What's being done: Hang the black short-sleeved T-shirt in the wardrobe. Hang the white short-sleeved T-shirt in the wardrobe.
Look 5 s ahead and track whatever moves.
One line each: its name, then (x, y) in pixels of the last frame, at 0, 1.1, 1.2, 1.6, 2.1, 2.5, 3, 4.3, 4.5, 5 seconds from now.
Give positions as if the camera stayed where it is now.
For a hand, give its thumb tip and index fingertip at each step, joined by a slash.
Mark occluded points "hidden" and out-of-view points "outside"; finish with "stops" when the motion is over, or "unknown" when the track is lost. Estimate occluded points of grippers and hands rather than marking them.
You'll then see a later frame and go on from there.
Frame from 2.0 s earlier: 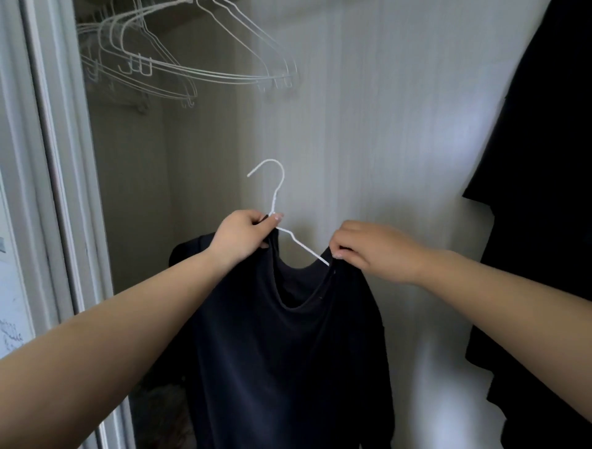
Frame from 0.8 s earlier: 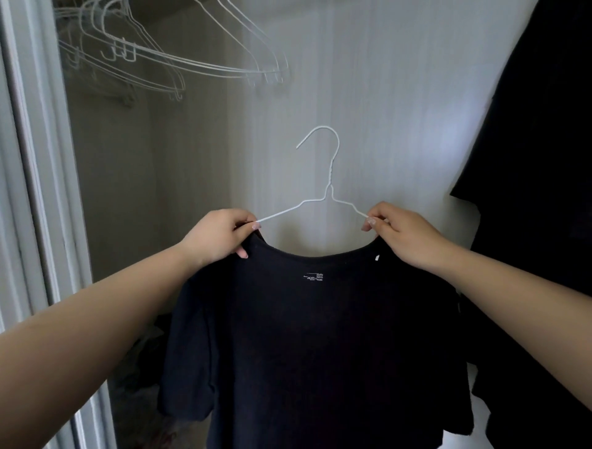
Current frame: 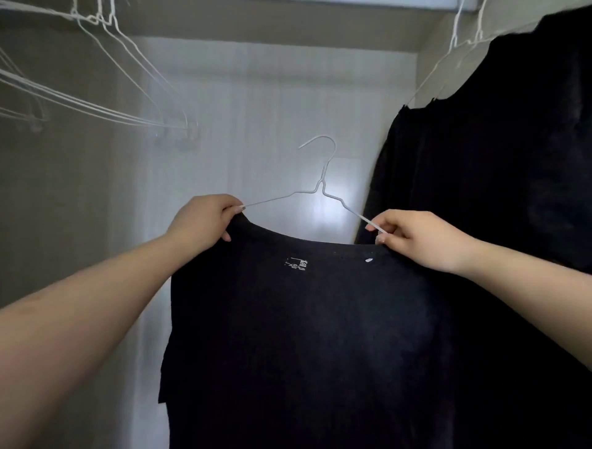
black short-sleeved T-shirt: (310, 347) (481, 151) (489, 149) (483, 163) (479, 183) (479, 183) hidden hidden hidden hidden
white wire hanger: (321, 190) outside outside outside (560, 4) (560, 4) hidden hidden hidden hidden
left hand: (238, 205)/(245, 214) (481, 89)/(475, 70) (488, 83)/(483, 62) (482, 110)/(477, 90) (442, 139)/(445, 131) (304, 204)/(314, 205) outside unknown
right hand: (378, 236)/(366, 230) outside/(497, 5) outside/(504, 1) (483, 32)/(482, 34) (456, 21)/(454, 31) (317, 153)/(313, 160) (86, 448)/outside unknown

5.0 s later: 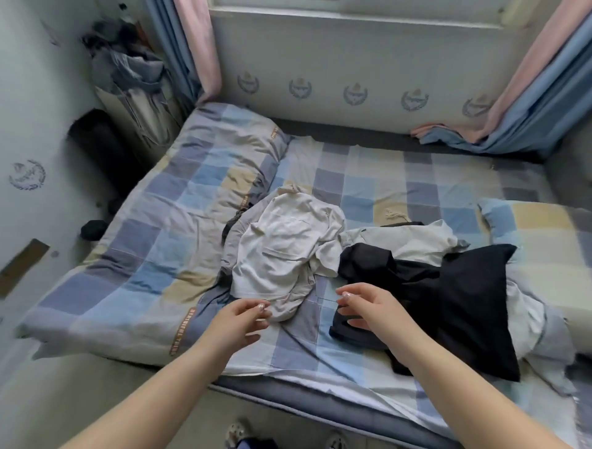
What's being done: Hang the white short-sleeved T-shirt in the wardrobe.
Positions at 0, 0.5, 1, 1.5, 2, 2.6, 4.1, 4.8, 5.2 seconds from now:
white T-shirt with red lettering: (285, 245) (285, 245) (285, 245) (285, 245) (285, 240) (260, 241) outside hidden hidden
left hand: (262, 305)/(270, 306) (226, 240)/(230, 241) (255, 243)/(251, 237) (272, 244)/(268, 234) (273, 253)/(277, 240) (259, 211)/(277, 200) unknown
right hand: (344, 293)/(334, 293) (281, 245)/(276, 243) (288, 248)/(291, 245) (277, 244)/(286, 241) (291, 230)/(288, 230) (259, 215)/(260, 211) unknown

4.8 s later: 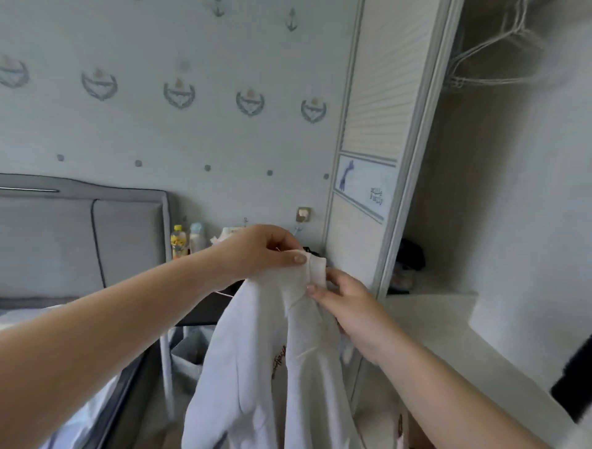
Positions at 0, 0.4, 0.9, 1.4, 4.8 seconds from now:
white T-shirt with red lettering: (273, 366) (362, 276) (423, 199) (465, 150) (467, 98)
left hand: (304, 258)/(301, 260) (399, 207)/(386, 213) (445, 149)/(451, 145) (478, 92)/(477, 98) (477, 67)/(474, 77)
right hand: (303, 282)/(301, 274) (394, 210)/(395, 210) (448, 148)/(450, 145) (487, 100)/(489, 99) (484, 46)/(484, 48)

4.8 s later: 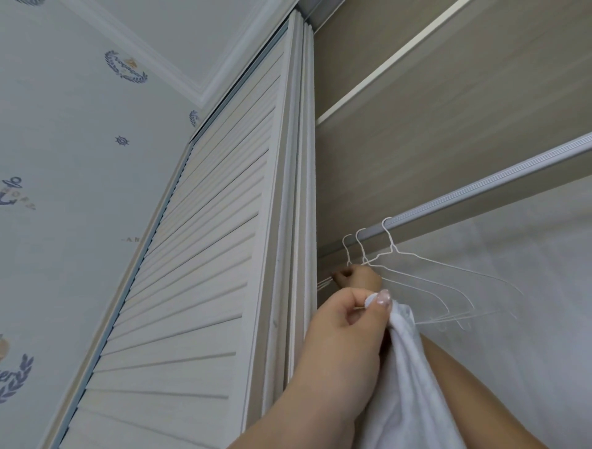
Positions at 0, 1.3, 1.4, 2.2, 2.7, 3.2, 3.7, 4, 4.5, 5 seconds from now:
white T-shirt with red lettering: (407, 389) outside outside outside outside outside outside hidden hidden hidden
white wire hanger: (370, 273) outside outside outside outside outside outside outside outside outside
left hand: (387, 289)/(393, 315) outside outside outside outside outside outside outside outside outside
right hand: (333, 272)/(332, 276) outside outside outside outside unknown

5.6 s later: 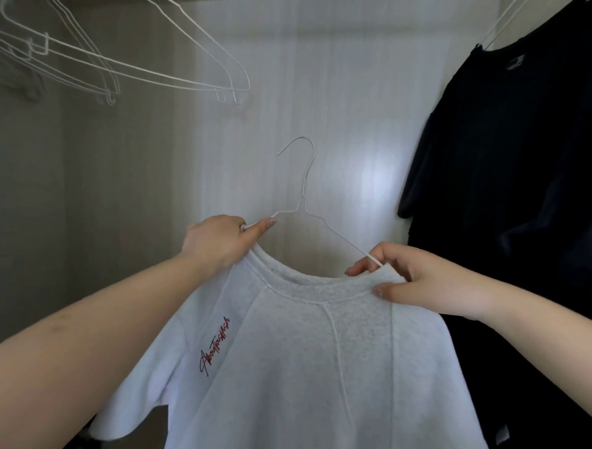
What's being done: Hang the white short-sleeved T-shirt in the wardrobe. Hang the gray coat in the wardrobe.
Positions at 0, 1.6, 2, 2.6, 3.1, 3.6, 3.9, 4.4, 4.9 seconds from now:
white T-shirt with red lettering: (310, 366) (534, 111) (553, 123) (553, 123) hidden hidden hidden hidden hidden
white wire hanger: (302, 211) outside hidden hidden hidden hidden hidden hidden hidden
right hand: (374, 289)/(359, 276) outside outside (272, 144)/(260, 132) unknown

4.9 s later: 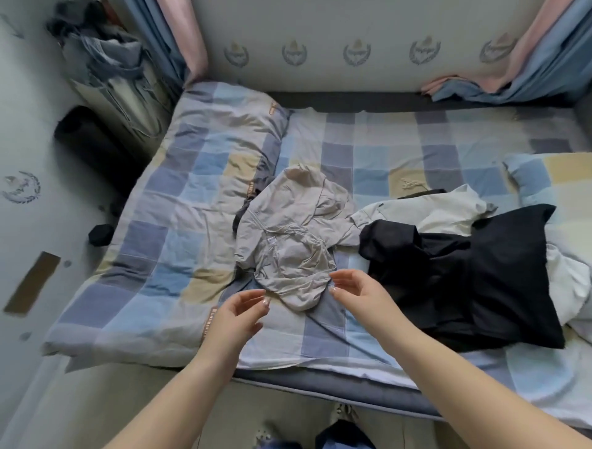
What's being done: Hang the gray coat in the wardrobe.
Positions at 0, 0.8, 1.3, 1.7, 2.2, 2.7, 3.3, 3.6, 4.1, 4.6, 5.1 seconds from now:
light gray zip coat: (296, 236) (296, 236) (290, 242) (293, 240) (292, 218) (295, 254) outside hidden hidden hidden hidden
left hand: (266, 303)/(265, 294) (262, 242)/(265, 241) (279, 234)/(288, 228) (291, 232)/(295, 235) (299, 192)/(297, 191) (312, 164)/(316, 173) unknown
right hand: (327, 290)/(327, 278) (257, 270)/(261, 266) (246, 267)/(250, 261) (268, 268)/(266, 269) (312, 249)/(303, 246) (331, 318)/(333, 300) unknown

